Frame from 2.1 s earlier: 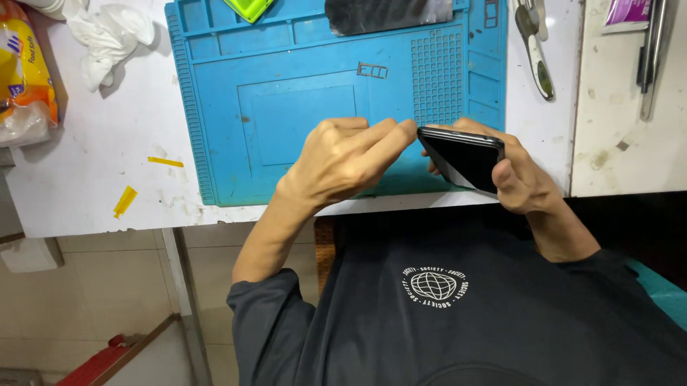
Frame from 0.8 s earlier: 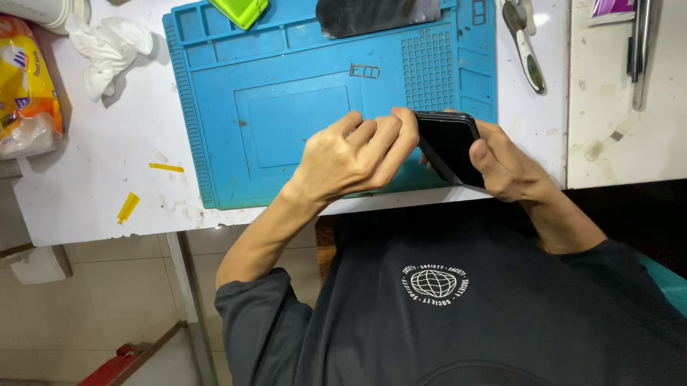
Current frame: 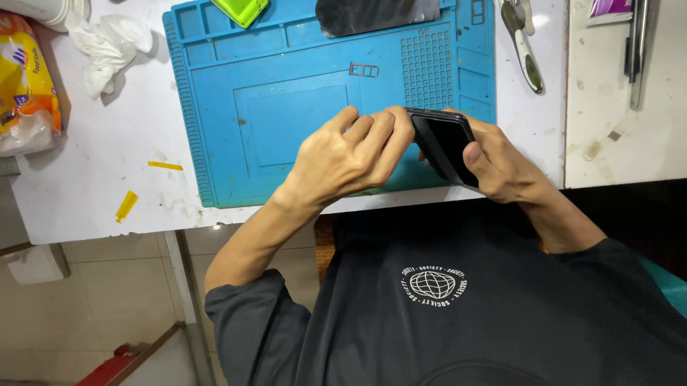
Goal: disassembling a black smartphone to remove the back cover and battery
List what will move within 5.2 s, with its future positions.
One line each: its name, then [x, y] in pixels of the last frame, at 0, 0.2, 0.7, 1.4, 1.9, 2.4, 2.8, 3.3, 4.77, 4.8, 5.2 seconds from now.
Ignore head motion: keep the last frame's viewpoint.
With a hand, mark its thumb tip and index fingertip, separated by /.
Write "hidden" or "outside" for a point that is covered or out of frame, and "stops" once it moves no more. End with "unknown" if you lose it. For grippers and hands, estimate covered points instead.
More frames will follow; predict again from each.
black smartphone: [445, 145] [447, 146] [450, 146] [463, 159] [454, 161] [454, 162] [456, 159] [459, 157] [454, 163] [454, 163] [445, 155]
left hand: [385, 129]/[395, 114] [384, 122]/[397, 111] [382, 109]/[395, 118] [406, 133]/[417, 134] [388, 141]/[403, 136] [392, 135]/[411, 134] [393, 130]/[415, 128] [400, 130]/[415, 130] [405, 151]/[409, 134] [405, 150]/[408, 134] [412, 145]/[395, 131]
right hand: [461, 143]/[440, 165] [465, 146]/[439, 165] [462, 147]/[428, 161] [500, 166]/[425, 161] [483, 176]/[434, 172] [480, 179]/[431, 174] [477, 173]/[432, 175] [466, 163]/[437, 176] [478, 185]/[415, 131] [478, 184]/[415, 130] [476, 184]/[419, 141]

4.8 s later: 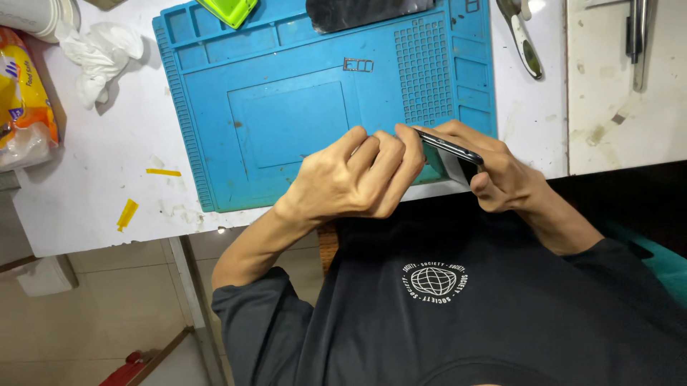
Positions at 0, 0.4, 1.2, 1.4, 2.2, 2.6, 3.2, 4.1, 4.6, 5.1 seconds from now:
black smartphone: [452, 158] [444, 149] [447, 148] [447, 150] [438, 173] [472, 141] [488, 126] [503, 139] [503, 149] [489, 153]
metal pry blade with black handle: hidden hidden hidden hidden [340, 113] [349, 111] [372, 116] [335, 132] stops
thin dark silvery sheet: [369, 12] [369, 12] [369, 12] [369, 12] [369, 12] [369, 12] [369, 12] [345, 8] [426, 148] [411, 140]
left hand: [401, 147]/[404, 131] [408, 142]/[390, 128] [415, 139]/[415, 130] [414, 143]/[418, 132] [334, 105]/[324, 118] [339, 103]/[334, 112] [369, 114]/[354, 126] [377, 5]/[391, 1] [427, 117]/[399, 135] [428, 134]/[433, 123]
right hand: [478, 178]/[411, 126] [476, 179]/[416, 137] [475, 175]/[419, 132] [474, 175]/[418, 131] [433, 218]/[428, 134] [478, 193]/[433, 114] [534, 89]/[449, 105] [548, 104]/[465, 117] [554, 118]/[470, 137] [540, 128]/[453, 134]

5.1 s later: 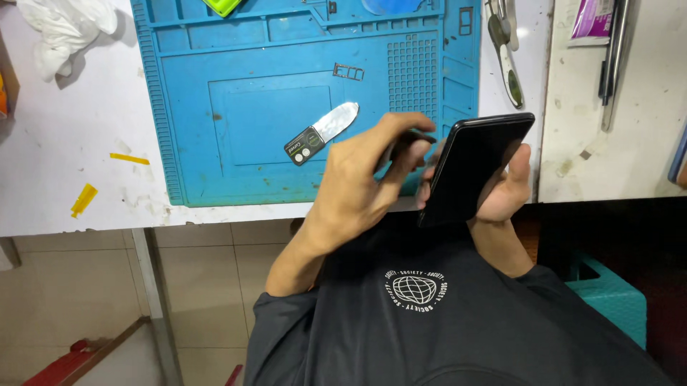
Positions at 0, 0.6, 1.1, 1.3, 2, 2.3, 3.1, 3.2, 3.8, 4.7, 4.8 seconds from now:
black smartphone: [474, 168] [471, 171] [473, 167] [475, 168] [472, 174] [463, 170] [447, 170] [445, 162] [429, 160] [426, 165] [425, 165]
thin dark silvery sheet: [403, 148] [390, 179] [389, 190] [399, 192] [394, 198] [384, 193] [359, 175] [323, 154] [351, 173] [317, 138] [318, 137]
left hand: [420, 145]/[426, 133] [417, 167]/[416, 157] [408, 174]/[404, 171] [412, 188]/[408, 161] [396, 163]/[420, 148] [384, 155]/[411, 142] [382, 145]/[402, 139] [389, 146]/[400, 133] [384, 135]/[387, 132] [374, 144]/[385, 138] [378, 144]/[386, 139]
right hand: [525, 150]/[442, 145] [524, 157]/[466, 125] [526, 163]/[473, 122] [524, 172]/[476, 125] [504, 204]/[465, 149] [507, 195]/[459, 157] [478, 187]/[432, 137] [470, 188]/[428, 132] [457, 194]/[415, 133] [457, 197]/[408, 141] [458, 199]/[408, 143]

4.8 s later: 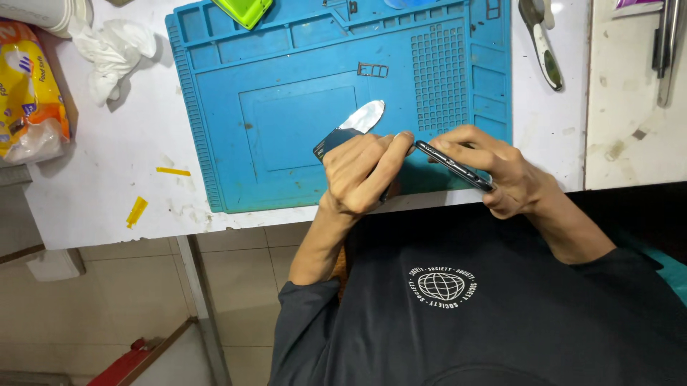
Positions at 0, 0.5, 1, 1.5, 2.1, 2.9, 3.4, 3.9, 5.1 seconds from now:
black smartphone: [454, 166] [462, 165] [516, 169] [525, 162] [543, 176] [536, 168] [510, 156] [501, 154] [494, 112]
thin dark silvery sheet: [346, 148] [352, 148] [327, 156] [407, 180] [460, 199] [466, 193] [364, 146] [300, 76] [302, 81]
left hand: [405, 150]/[413, 144] [412, 154]/[420, 147] [290, 180]/[317, 90] [438, 179]/[414, 165] [489, 168]/[485, 168] [479, 161]/[476, 150] [335, 117]/[352, 100] [306, 96]/[241, 87] [449, 171]/[446, 143]
right hand: [491, 198]/[435, 144] [499, 198]/[441, 143] [580, 156]/[487, 139] [581, 131]/[522, 123] [588, 172]/[537, 147] [589, 179]/[537, 134] [576, 128]/[475, 126] [540, 115]/[466, 142] [549, 84]/[464, 77]

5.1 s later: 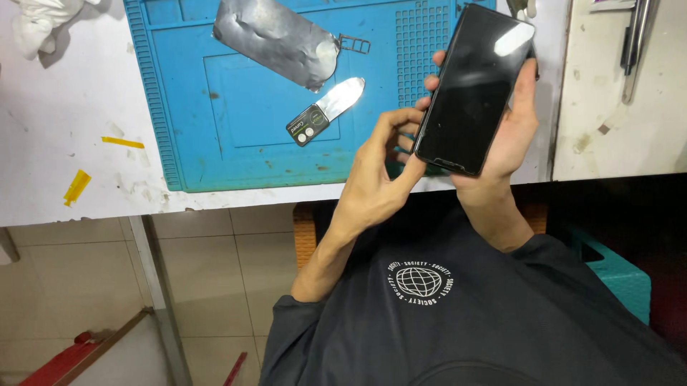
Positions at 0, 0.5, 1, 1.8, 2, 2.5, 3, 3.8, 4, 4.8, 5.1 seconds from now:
black smartphone: [474, 90] [459, 86] [409, 145] [428, 133] [419, 139] [465, 158] [451, 156] [462, 148] [461, 147] [466, 133] [477, 120]
black phone back cover: hidden hidden hidden hidden hidden hidden [460, 145] [471, 136] [470, 135] [475, 111] [490, 85]
metal pry blade with black handle: [325, 112] [325, 112] [325, 112] [325, 112] [325, 112] [325, 112] [331, 107] [394, 120] [405, 129] [417, 107] [408, 109]
left hand: [426, 149]/[425, 119] [403, 137]/[413, 137] [407, 124]/[387, 147] [406, 154]/[428, 92] [383, 167]/[421, 89] [438, 118]/[445, 129] [331, 130]/[309, 112] [381, 117]/[403, 110] [392, 117]/[396, 124] [392, 106]/[413, 107] [410, 108]/[419, 107]
right hand: [530, 63]/[446, 50] [543, 75]/[489, 23] [398, 180]/[423, 111] [404, 193]/[439, 117] [405, 195]/[437, 124] [477, 158]/[409, 140] [508, 174]/[410, 133] [522, 172]/[412, 132] [519, 158]/[412, 129] [533, 134]/[421, 127] [541, 101]/[452, 91]

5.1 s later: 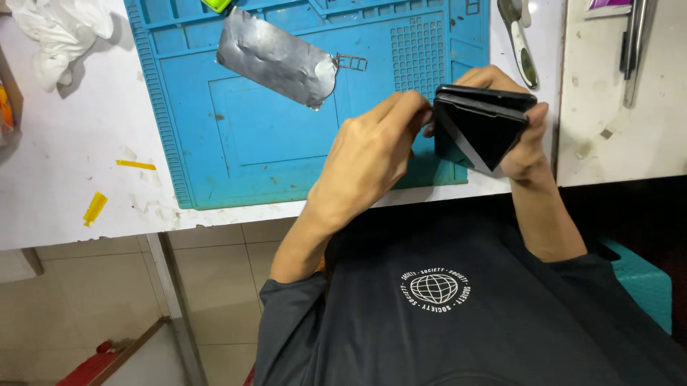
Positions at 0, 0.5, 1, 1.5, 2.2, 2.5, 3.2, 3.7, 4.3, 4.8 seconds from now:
black smartphone: [478, 131] [482, 111] [503, 80] [468, 79] [417, 81] [375, 90] [341, 125] [386, 130] [413, 127] [417, 131]
black phone back cover: [488, 96] [495, 52] [498, 62] [501, 73] [458, 82] [442, 90] [442, 110] [444, 104] stops
metal pry blade with black handle: [409, 123] [398, 124] [390, 125] [333, 144] [333, 144] [333, 144] [333, 144] [333, 144] [295, 138] [181, 111]
left hand: [411, 121]/[419, 120] [420, 128]/[423, 119] [395, 127]/[385, 124] [474, 135]/[429, 45] [418, 126]/[408, 70] [355, 118]/[375, 89] [310, 143]/[335, 131] [344, 156]/[353, 140] [317, 157]/[310, 145] [312, 94]/[290, 49]
right hand: [540, 113]/[453, 102] [548, 60]/[448, 55] [580, 28]/[466, 21] [519, 42]/[449, 28] [506, 9]/[447, 14] [492, 9]/[425, 25] [457, 51]/[454, 25] [404, 125]/[429, 77] [428, 118]/[425, 85] [436, 124]/[438, 101]

